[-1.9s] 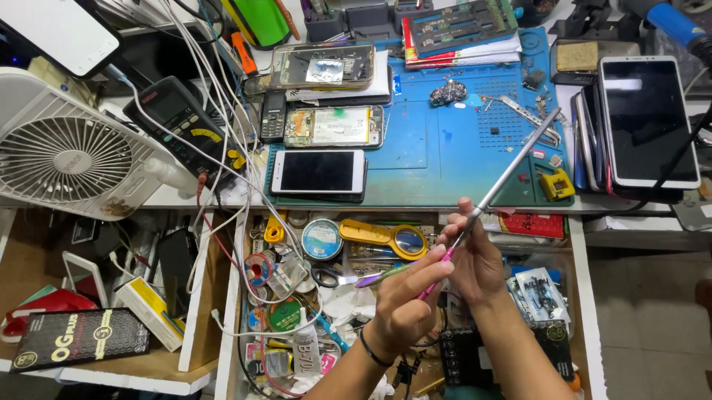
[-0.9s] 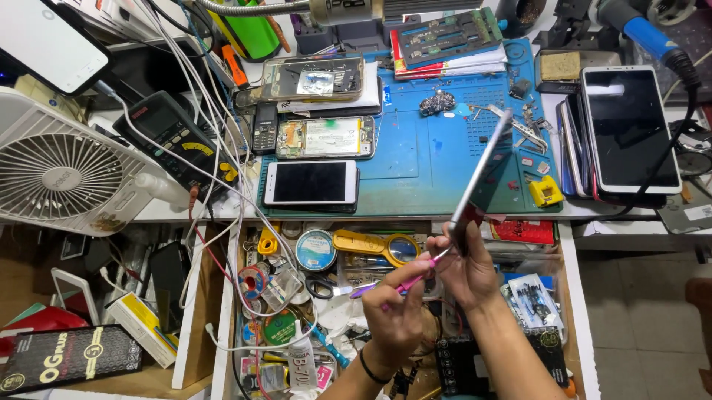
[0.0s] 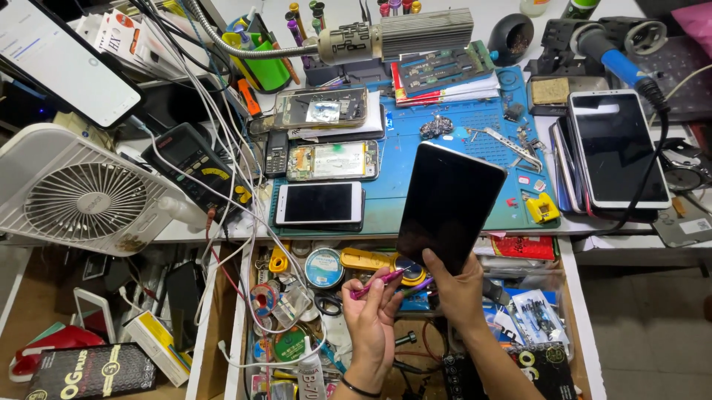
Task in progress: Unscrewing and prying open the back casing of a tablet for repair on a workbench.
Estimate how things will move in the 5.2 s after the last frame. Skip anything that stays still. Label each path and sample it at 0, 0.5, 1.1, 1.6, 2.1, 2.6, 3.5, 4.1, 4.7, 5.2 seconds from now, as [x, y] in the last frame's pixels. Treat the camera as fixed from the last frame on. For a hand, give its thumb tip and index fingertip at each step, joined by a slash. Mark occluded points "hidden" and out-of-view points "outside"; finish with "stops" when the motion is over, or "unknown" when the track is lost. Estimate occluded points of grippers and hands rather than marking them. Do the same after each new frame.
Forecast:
silver Lenovo tablet: [449, 206] [437, 208] [421, 215] [431, 215] [423, 228] [418, 234] [432, 237] [442, 241] [469, 228] [468, 230]
pink precision screwdriver: [379, 283] [380, 284] [381, 284] [342, 278] [393, 279] [390, 290] [425, 308] [457, 334] outside [489, 394]
left hand: [379, 281]/[361, 288] [382, 280]/[364, 288] [383, 280]/[366, 289] [345, 267]/[325, 244] [409, 284]/[420, 263] [414, 292]/[421, 291] [445, 314]/[430, 274] [463, 329]/[467, 297] [504, 396]/[495, 388] [499, 389]/[493, 379]
right hand: [425, 253]/[427, 247] [423, 252]/[424, 244] [418, 256]/[419, 256] [427, 262]/[426, 236] [437, 267]/[422, 247] [436, 273]/[421, 256] [452, 267]/[400, 248] [495, 254]/[408, 234] [515, 236]/[448, 205] [516, 236]/[448, 209]

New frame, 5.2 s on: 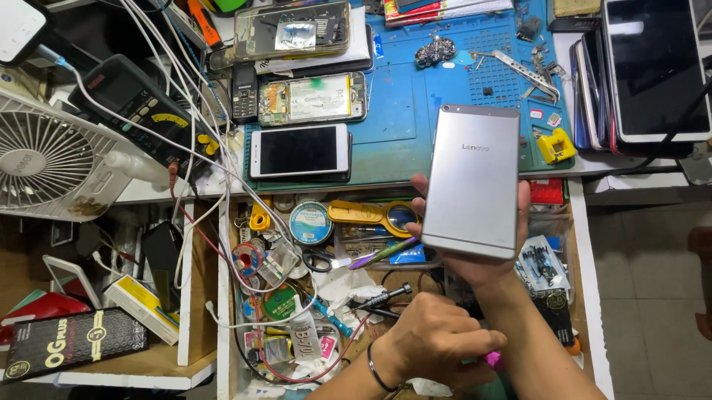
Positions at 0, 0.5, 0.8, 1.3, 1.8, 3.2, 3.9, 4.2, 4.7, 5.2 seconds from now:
silver Lenovo tablet: [472, 181] [455, 194] [470, 211] [468, 207] [418, 267] [442, 193] [452, 199] [455, 199] [463, 184] [463, 183]
pink precision screwdriver: [491, 359] [391, 294] [449, 345] [445, 338] [334, 254] [396, 290] [420, 315] [414, 313] [384, 265] [371, 251]
left hand: [502, 355]/[496, 344] [428, 283]/[425, 266] [476, 321]/[471, 301] [472, 311]/[467, 297] [347, 242]/[347, 223] [433, 283]/[442, 253] [458, 306]/[451, 265] [450, 301]/[448, 259] [413, 254]/[386, 287] [397, 239]/[381, 274]
right hand: [528, 186]/[449, 157] [465, 215]/[446, 206] [463, 247]/[440, 201] [470, 228]/[443, 197] [466, 221]/[426, 186] [463, 193]/[441, 184] [467, 194]/[437, 190] [472, 193]/[441, 182] [485, 189]/[471, 161] [473, 197]/[462, 169]

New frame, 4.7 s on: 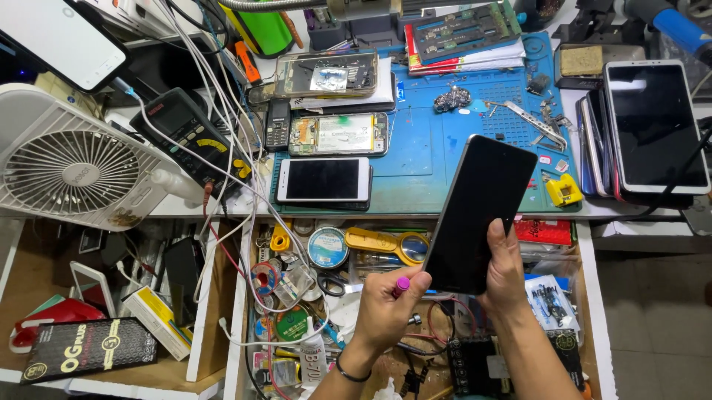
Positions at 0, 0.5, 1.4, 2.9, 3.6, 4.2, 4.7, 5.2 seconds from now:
silver Lenovo tablet: [476, 214] [476, 214] [457, 222] [459, 222] [464, 220] [469, 218] [481, 218] [475, 221]
pink precision screwdriver: [400, 286] [388, 272] [386, 263] [388, 261] [389, 261] [390, 262] [407, 298] [416, 314]
left hand: [428, 276]/[401, 307] [414, 263]/[397, 295] [406, 254]/[398, 281] [408, 252]/[400, 280] [408, 253]/[400, 279] [411, 255]/[405, 283] [439, 296]/[449, 298] [453, 311]/[456, 278]
right hand: [496, 221]/[483, 195] [486, 228]/[475, 202] [462, 241]/[465, 255] [466, 240]/[464, 247] [469, 239]/[464, 245] [474, 236]/[468, 225] [499, 220]/[472, 203] [493, 224]/[462, 212]

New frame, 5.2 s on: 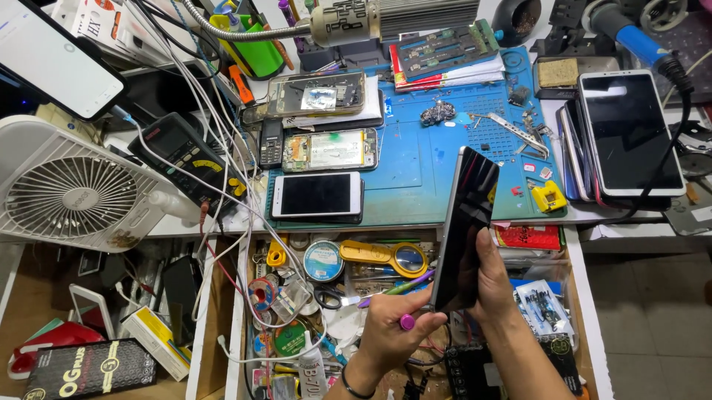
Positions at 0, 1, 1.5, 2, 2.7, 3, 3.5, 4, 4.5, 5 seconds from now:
silver Lenovo tablet: [464, 228] [469, 227] [462, 234] [442, 241] [462, 194] [470, 194] [458, 199] [466, 200] stops
pink precision screwdriver: [409, 320] [384, 283] [352, 191] [374, 225] [422, 236] [430, 226] [345, 258] [417, 292] [419, 293] [406, 297]
left hand: [444, 316]/[448, 284] [415, 279]/[419, 278] [369, 199]/[366, 188] [403, 221]/[398, 187] [456, 232]/[454, 231] [457, 225]/[456, 195] [338, 249]/[315, 234] [423, 297]/[393, 319] [423, 307]/[396, 334] [421, 303]/[387, 329]
right hand: [482, 230]/[453, 220] [483, 228]/[527, 191] [468, 234]/[467, 201] [445, 254]/[470, 212] [476, 242]/[490, 195] [472, 234]/[458, 216] [473, 236]/[461, 213] [485, 241]/[469, 223] [479, 244]/[464, 220] [464, 248]/[454, 217]

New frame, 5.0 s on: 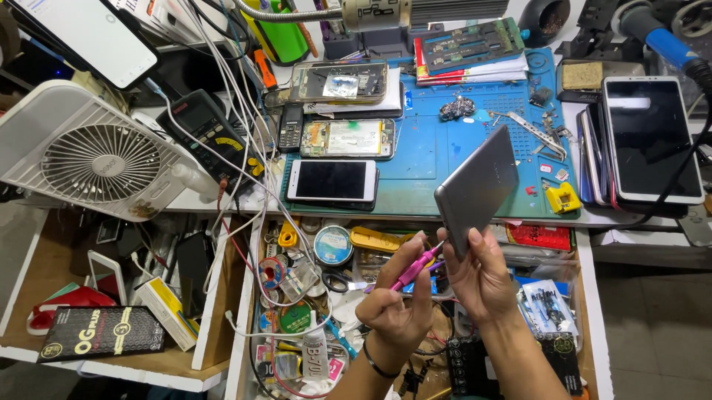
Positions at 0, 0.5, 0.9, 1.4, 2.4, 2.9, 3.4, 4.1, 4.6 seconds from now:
silver Lenovo tablet: [477, 189] [472, 189] [468, 191] [467, 191] [496, 185] [500, 184] [495, 187] [502, 185] [501, 185]
pink precision screwdriver: [414, 270] [393, 266] [393, 268] [379, 255] [391, 238] stops
left hand: [428, 277]/[394, 299] [417, 264]/[378, 272] [409, 270]/[384, 270] [407, 247]/[368, 245] [401, 228]/[374, 237] [406, 233]/[374, 225] [400, 239]/[380, 232] [401, 235]/[390, 235] [407, 237]/[382, 217]
right hand: [473, 234]/[465, 205] [457, 231]/[450, 204] [452, 234]/[451, 203] [454, 233]/[445, 205] [465, 223]/[466, 210] stops

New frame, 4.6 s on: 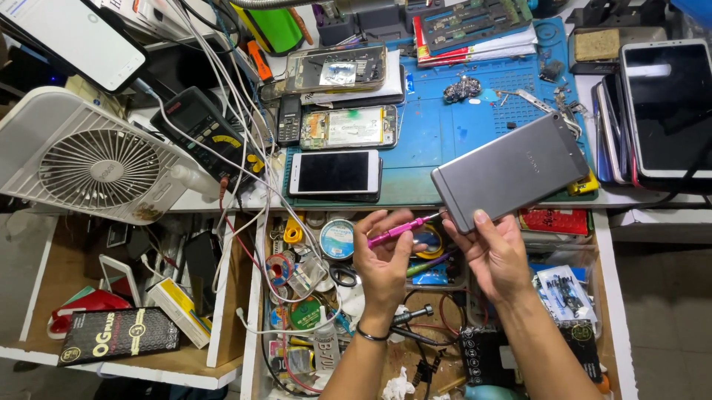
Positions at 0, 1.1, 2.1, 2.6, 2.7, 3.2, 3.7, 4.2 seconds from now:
silver Lenovo tablet: [510, 172] [508, 171] [511, 172] [508, 191] [510, 195] [521, 232] [505, 212] [514, 214]
pink precision screwdriver: [398, 231] [399, 233] [393, 234] [392, 186] [401, 171] [418, 166] hidden hidden
left hand: [411, 232]/[385, 212] [411, 235]/[383, 215] [400, 231]/[377, 217] [401, 184]/[394, 186] [412, 171]/[407, 170] [414, 170]/[422, 155] stops
right hand: [476, 213]/[477, 199] [477, 212]/[476, 198] [478, 212]/[478, 194] [462, 230]/[467, 199] [463, 235]/[467, 206] [449, 269]/[467, 259] [473, 271]/[483, 249] [477, 274]/[486, 250]

